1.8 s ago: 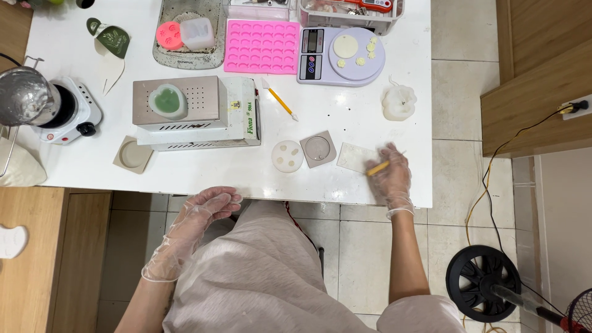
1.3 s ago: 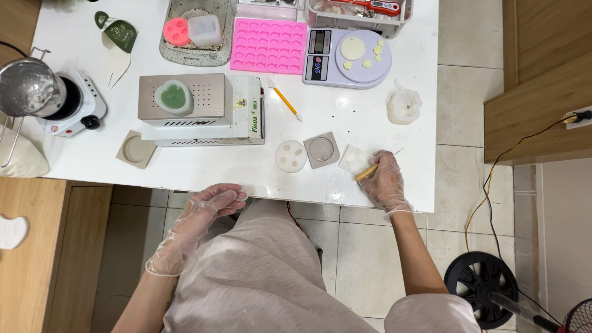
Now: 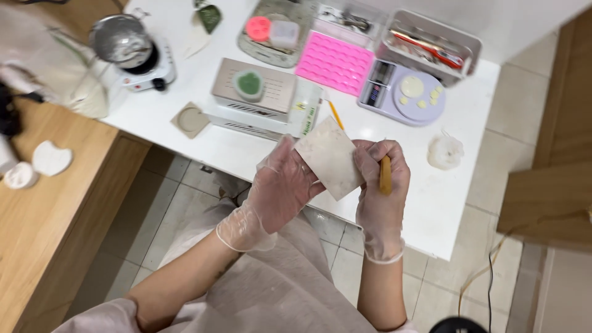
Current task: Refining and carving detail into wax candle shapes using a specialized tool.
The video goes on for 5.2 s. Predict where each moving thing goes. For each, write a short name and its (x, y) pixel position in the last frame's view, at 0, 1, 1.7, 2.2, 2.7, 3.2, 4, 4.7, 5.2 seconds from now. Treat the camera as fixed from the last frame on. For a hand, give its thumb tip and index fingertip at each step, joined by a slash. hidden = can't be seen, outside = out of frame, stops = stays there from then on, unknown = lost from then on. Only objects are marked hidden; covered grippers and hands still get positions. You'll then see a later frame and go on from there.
white rectangular silicone mold: (330, 157) (266, 162) (256, 156) (263, 152) (252, 145) (259, 143) (276, 147) (269, 152) (257, 150)
wooden-handled needle tool: (385, 172) (289, 225) (316, 249) (377, 191) (359, 188) (358, 185) (366, 186) (376, 192) (346, 188)
left hand: (282, 135)/(327, 138) (202, 150)/(262, 143) (173, 137)/(247, 127) (188, 158)/(249, 126) (211, 173)/(246, 126) (243, 188)/(258, 137) (264, 200)/(268, 146) (258, 201)/(264, 142) (253, 176)/(256, 136)
right hand: (359, 152)/(375, 160) (247, 195)/(273, 178) (280, 217)/(311, 207) (333, 167)/(321, 147) (317, 157)/(310, 146) (314, 162)/(307, 153) (315, 171)/(323, 146) (325, 166)/(320, 153) (300, 174)/(304, 157)

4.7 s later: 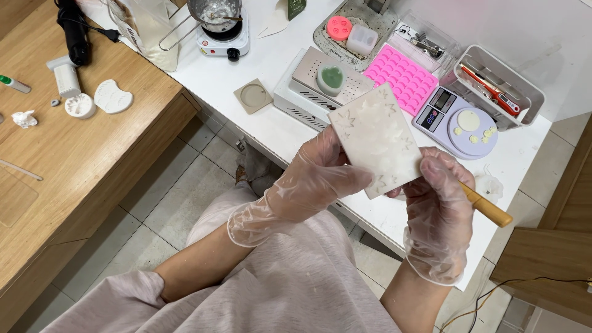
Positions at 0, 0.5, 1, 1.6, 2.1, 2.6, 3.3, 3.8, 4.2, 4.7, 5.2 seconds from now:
white rectangular silicone mold: (377, 141) (359, 137) (359, 139) (365, 153) (363, 165) (364, 167) (359, 128) (361, 130) (356, 141) (354, 143) (355, 150)
wooden-handled needle tool: (477, 200) (440, 192) (441, 193) (441, 192) (445, 191) (445, 181) (413, 166) (420, 168) (424, 168) (417, 171) (427, 173)
left hand: (368, 182)/(377, 130) (359, 159)/(360, 124) (359, 162)/(360, 126) (367, 151)/(371, 146) (379, 166)/(363, 166) (377, 162)/(364, 170) (361, 142)/(347, 112) (359, 143)/(346, 120) (358, 143)/(348, 125) (363, 142)/(349, 130) (360, 150)/(348, 139)
right hand: (429, 165)/(420, 153) (396, 169)/(397, 155) (398, 169)/(397, 155) (402, 162)/(398, 159) (394, 163)/(395, 166) (401, 160)/(397, 161) (373, 153)/(371, 142) (379, 157)/(374, 143) (389, 152)/(386, 142) (380, 158)/(379, 145) (387, 157)/(383, 147)

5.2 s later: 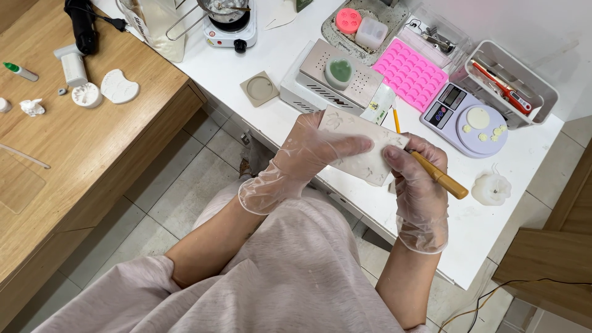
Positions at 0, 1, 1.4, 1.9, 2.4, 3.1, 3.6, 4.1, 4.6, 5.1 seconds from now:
white rectangular silicone mold: (362, 147) (370, 152) (370, 152) (371, 146) (372, 162) (372, 165) (374, 162) (381, 171) (409, 168) (368, 149)
wooden-handled needle tool: (435, 172) (440, 171) (445, 171) (454, 173) (438, 162) (434, 158) (436, 156) (435, 181) (458, 203) (418, 182)
left hand: (368, 147)/(355, 136) (353, 120)/(357, 128) (354, 119)/(344, 115) (346, 101)/(345, 122) (363, 128)/(362, 137) (363, 128)/(370, 106) (357, 107)/(367, 123) (375, 140)/(372, 146) (372, 146)/(371, 144) (367, 170)/(364, 153)
right hand: (394, 155)/(390, 145) (398, 148)/(398, 141) (403, 146)/(409, 137) (410, 146)/(414, 139) (392, 152)/(390, 137) (387, 151)/(388, 143) (389, 151)/(391, 142) (401, 164)/(399, 156) (434, 184)/(430, 174) (391, 161)/(390, 152)

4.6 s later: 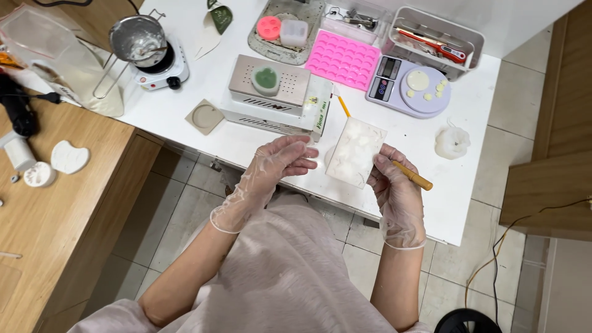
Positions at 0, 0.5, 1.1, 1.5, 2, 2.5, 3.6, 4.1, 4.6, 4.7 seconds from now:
white rectangular silicone mold: (356, 152) (306, 146) (78, 70) (9, 24) outside outside (94, 24) (91, 18) (110, 31) (106, 29)
wooden-handled needle tool: (409, 173) (361, 165) (117, 110) (54, 51) (76, 20) (66, 12) (130, 37) (118, 27) (137, 38) (131, 34)
left hand: (303, 144)/(309, 140) (307, 167)/(305, 150) (108, 92)/(107, 88) (45, 46)/(36, 39) (60, 18)/(58, 11) (61, 21)/(58, 5) (101, 33)/(101, 30) (102, 31)/(103, 25) (113, 42)/(112, 38) (110, 40)/(109, 35)
right hand: (382, 161)/(378, 152) (330, 152)/(329, 142) (87, 86)/(76, 58) (28, 38)/(1, 2) (54, 15)/outside (47, 3)/outside (116, 27)/(116, 18) (99, 16)/(102, 13) (127, 30)/(127, 23) (125, 30)/(119, 13)

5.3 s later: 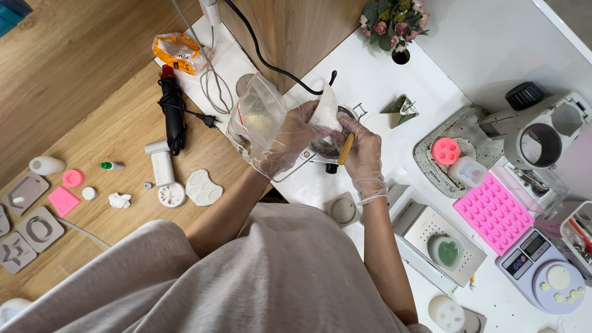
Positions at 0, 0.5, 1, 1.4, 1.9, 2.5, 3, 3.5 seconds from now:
white rectangular silicone mold: (326, 112) (324, 119) (326, 116) (329, 116) (326, 125) (324, 118) stops
left hand: (335, 137)/(329, 103) (332, 138)/(328, 107) (328, 135)/(324, 108) (327, 135)/(326, 112) (324, 138)/(331, 116) (323, 133)/(319, 114) (323, 123)/(321, 108) (327, 123)/(337, 112)
right hand: (333, 133)/(338, 118) (339, 130)/(336, 125) (344, 130)/(342, 119) (336, 127)/(340, 112) (334, 129)/(335, 120) (344, 128)/(344, 122) (349, 129)/(347, 125) (332, 130)/(340, 111)

